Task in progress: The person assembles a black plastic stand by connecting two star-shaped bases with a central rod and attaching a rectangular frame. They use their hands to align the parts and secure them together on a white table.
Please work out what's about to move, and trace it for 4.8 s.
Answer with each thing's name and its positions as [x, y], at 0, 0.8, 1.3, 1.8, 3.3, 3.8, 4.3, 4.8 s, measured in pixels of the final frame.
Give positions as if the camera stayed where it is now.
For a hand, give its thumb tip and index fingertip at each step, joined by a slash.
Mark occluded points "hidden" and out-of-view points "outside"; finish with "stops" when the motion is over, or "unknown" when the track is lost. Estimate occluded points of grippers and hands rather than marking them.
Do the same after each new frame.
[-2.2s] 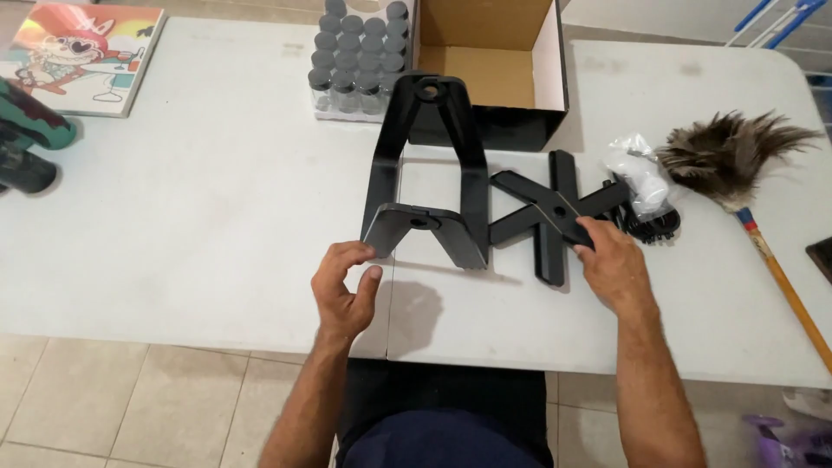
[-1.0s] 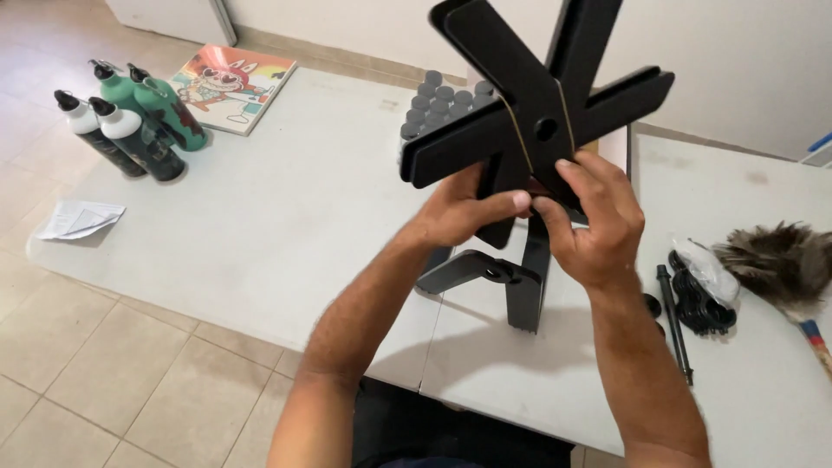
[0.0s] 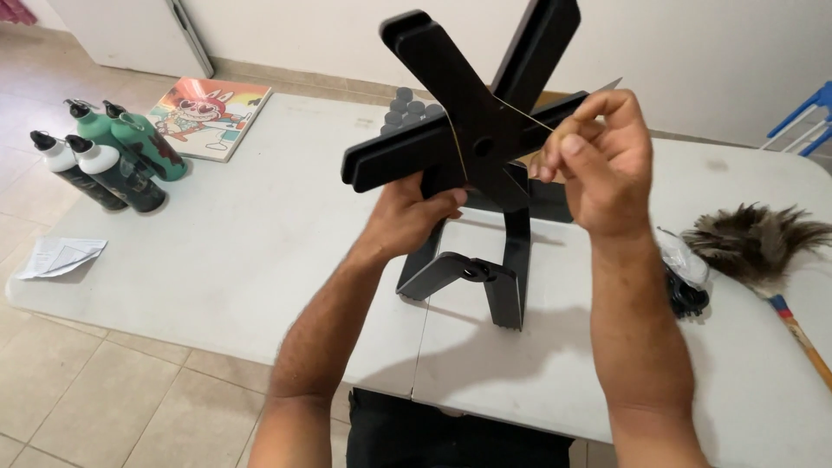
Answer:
black six-armed star plate: [484, 147] [477, 174] [506, 204] [490, 167] [505, 377] [512, 384] [544, 361] [582, 344]
black six-armed star plate: [477, 144] [475, 168] [504, 196] [488, 160] [502, 371] [509, 380] [541, 356] [577, 339]
yellow rubber band: [510, 130] [522, 133] [515, 136] [467, 161] [480, 392] [469, 414] [458, 467] [402, 390]
left hand: [475, 192]/[465, 188] [446, 217]/[460, 191] [463, 231]/[466, 229] [462, 200]/[461, 203] [439, 406]/[447, 337] [426, 381]/[435, 384] [458, 446]/[441, 439] [355, 289]/[357, 293]
right hand: [570, 135]/[588, 115] [637, 141]/[655, 123] [582, 72]/[586, 49] [556, 181]/[542, 109] [486, 410]/[545, 365] [500, 420]/[549, 376] [507, 397]/[575, 376] [534, 376]/[603, 365]

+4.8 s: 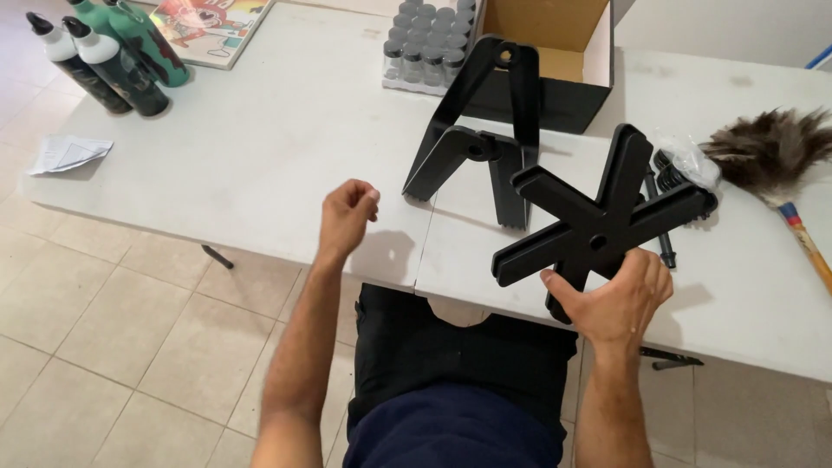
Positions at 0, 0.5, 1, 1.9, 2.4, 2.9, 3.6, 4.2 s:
black six-armed star plate: [598, 242] [587, 249] [552, 260] [524, 273] [551, 264] [576, 259] [574, 277] [562, 284]
black six-armed star plate: [594, 238] [582, 252] [540, 267] [510, 281] [494, 267] [450, 261] [416, 266] [420, 280]
yellow rubber band: [439, 258] [398, 212] [362, 171] stops
left hand: [375, 195]/[377, 199] [393, 192]/[382, 171] [528, 314]/[527, 233] [511, 325]/[507, 255] [490, 318]/[492, 249] [428, 308]/[452, 248] [381, 284]/[419, 258] [399, 287]/[424, 293]
right hand: [549, 273]/[617, 262] [542, 289]/[605, 263] [501, 314]/[526, 269] [479, 321]/[502, 269] [522, 335]/[519, 269] [604, 335]/[547, 273] [613, 328]/[547, 294] [596, 319]/[545, 311]

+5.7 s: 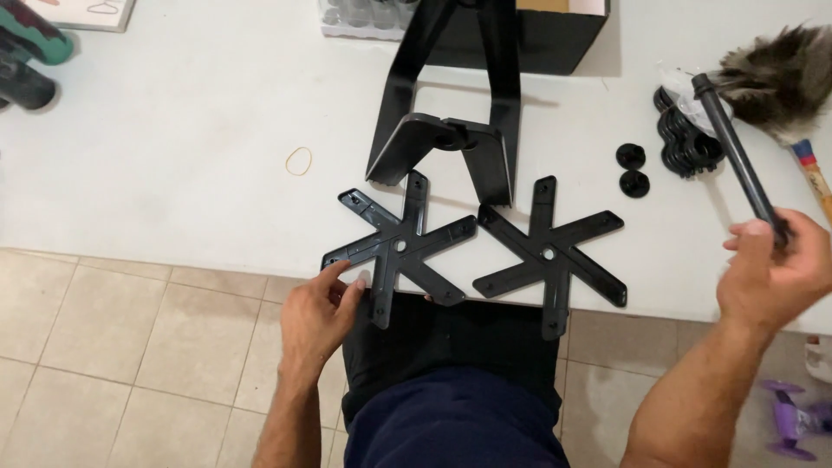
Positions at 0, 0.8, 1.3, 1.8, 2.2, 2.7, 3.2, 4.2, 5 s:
black plastic A-shaped stand frame: [449, 104] [428, 124] [428, 116] [432, 121] [428, 122] [426, 124] [438, 116] [438, 123] [432, 126]
black six-armed star plate: [400, 244] [382, 277] stops
black plastic rod: [741, 159] [527, 108] [489, 71] [507, 87] [487, 83] [474, 67] [480, 56] [491, 80] [483, 94]
left hand: [361, 279]/[350, 266] [427, 173]/[418, 133] [459, 166]/[463, 138] [439, 167]/[442, 144] [444, 174]/[444, 150] [437, 177]/[439, 154] [443, 168]/[448, 141] [450, 174]/[458, 146] [449, 177]/[455, 147]
right hand: [754, 226]/[771, 211] [528, 120]/[513, 84] [476, 134]/[461, 137] [473, 146]/[453, 136] [466, 150]/[446, 141] [466, 116]/[456, 140] [453, 136]/[450, 134] [463, 150]/[446, 141] [458, 144]/[464, 135]

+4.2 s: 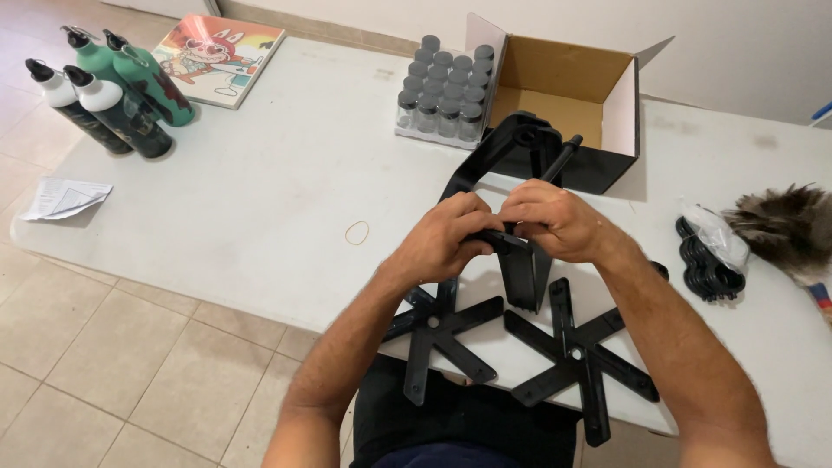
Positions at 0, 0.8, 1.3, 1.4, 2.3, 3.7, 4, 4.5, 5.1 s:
black plastic A-shaped stand frame: [504, 205] [500, 204] [500, 204] [498, 203] [488, 217] [494, 217] [493, 214] stops
black plastic rod: [546, 179] [539, 187] [533, 202] [532, 194] [529, 190] [513, 187] [514, 189] [512, 187] [511, 180]
left hand: [496, 247]/[506, 226] [494, 249]/[503, 226] [492, 249]/[499, 232] [491, 249]/[499, 232] [517, 137]/[524, 93] [541, 130]/[544, 130] [535, 130]/[538, 131] [530, 134]/[539, 132] [527, 133]/[537, 129]
right hand: [508, 229]/[494, 220] [504, 224]/[511, 217] [537, 188]/[570, 198] [543, 179]/[583, 195] [547, 171]/[549, 157] [527, 165]/[517, 166] [530, 162]/[519, 163] [529, 157]/[525, 157] [477, 272]/[499, 206]

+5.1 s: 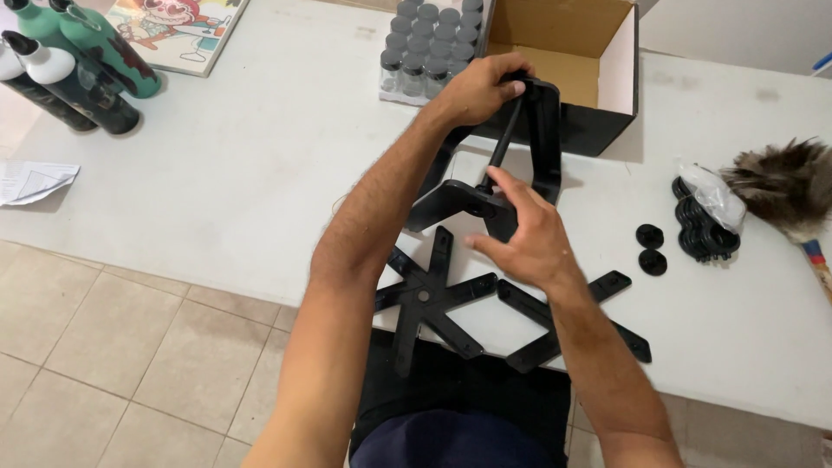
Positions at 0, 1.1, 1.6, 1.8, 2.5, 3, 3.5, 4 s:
black plastic A-shaped stand frame: [486, 172] [500, 173] [490, 174] [493, 171] [528, 177] [523, 178] stops
black plastic rod: [503, 140] [511, 154] [513, 148] [519, 146] [551, 133] [546, 133] [546, 139] [547, 140]
round black end cap: [653, 263] [655, 265] [542, 264] [541, 236] [622, 196] [625, 185] [615, 187] [619, 188]
left hand: [519, 89]/[530, 83] [508, 89]/[515, 80] [507, 90]/[515, 82] [507, 89]/[514, 83] [493, 88]/[496, 83] [485, 95]/[489, 87] stops
right hand: [469, 238]/[491, 169] [638, 268]/[657, 253] [532, 276]/[543, 240] [526, 242]/[547, 235] [607, 209]/[624, 199] [606, 200]/[627, 188] [598, 201]/[644, 173] [611, 193]/[598, 208]

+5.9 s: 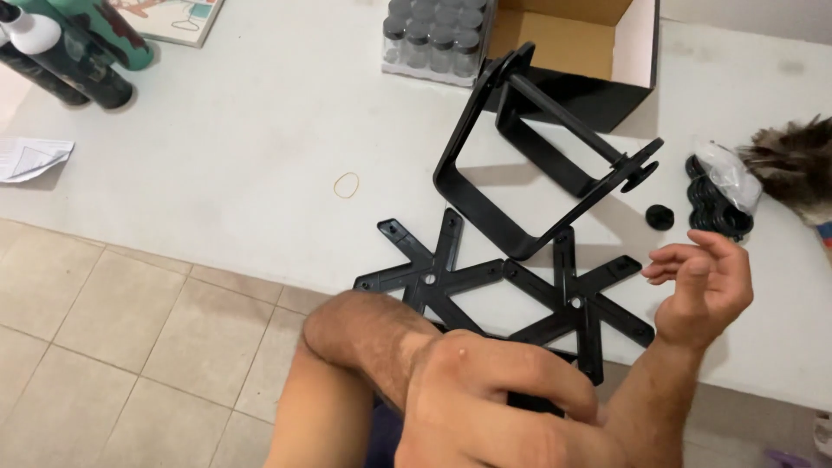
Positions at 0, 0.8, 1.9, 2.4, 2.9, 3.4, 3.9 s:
black plastic A-shaped stand frame: [536, 159] [515, 161] [515, 181] [511, 182] [513, 186] [513, 179] [515, 178]
black six-armed star plate: [576, 302] [576, 302] [576, 302] [576, 302] [576, 302] [579, 317] [697, 337]
black plastic rod: [566, 120] [551, 124] [538, 139] [530, 141] [533, 144] [534, 138] [536, 136]
round black end cap: [640, 175] [624, 175] [625, 186] [640, 201] [601, 252] stops
left hand: [525, 465]/outside [563, 172]/[594, 146] [594, 191]/[602, 172] [596, 189]/[598, 172] [595, 186]/[600, 175] [588, 180]/[599, 169] [589, 180]/[595, 170]
right hand: [700, 255]/[690, 236] [619, 188]/[641, 167] [607, 201]/[641, 170] [616, 207]/[653, 188] [589, 283]/[603, 264] [601, 354]/[610, 318] [693, 359]/[720, 336]

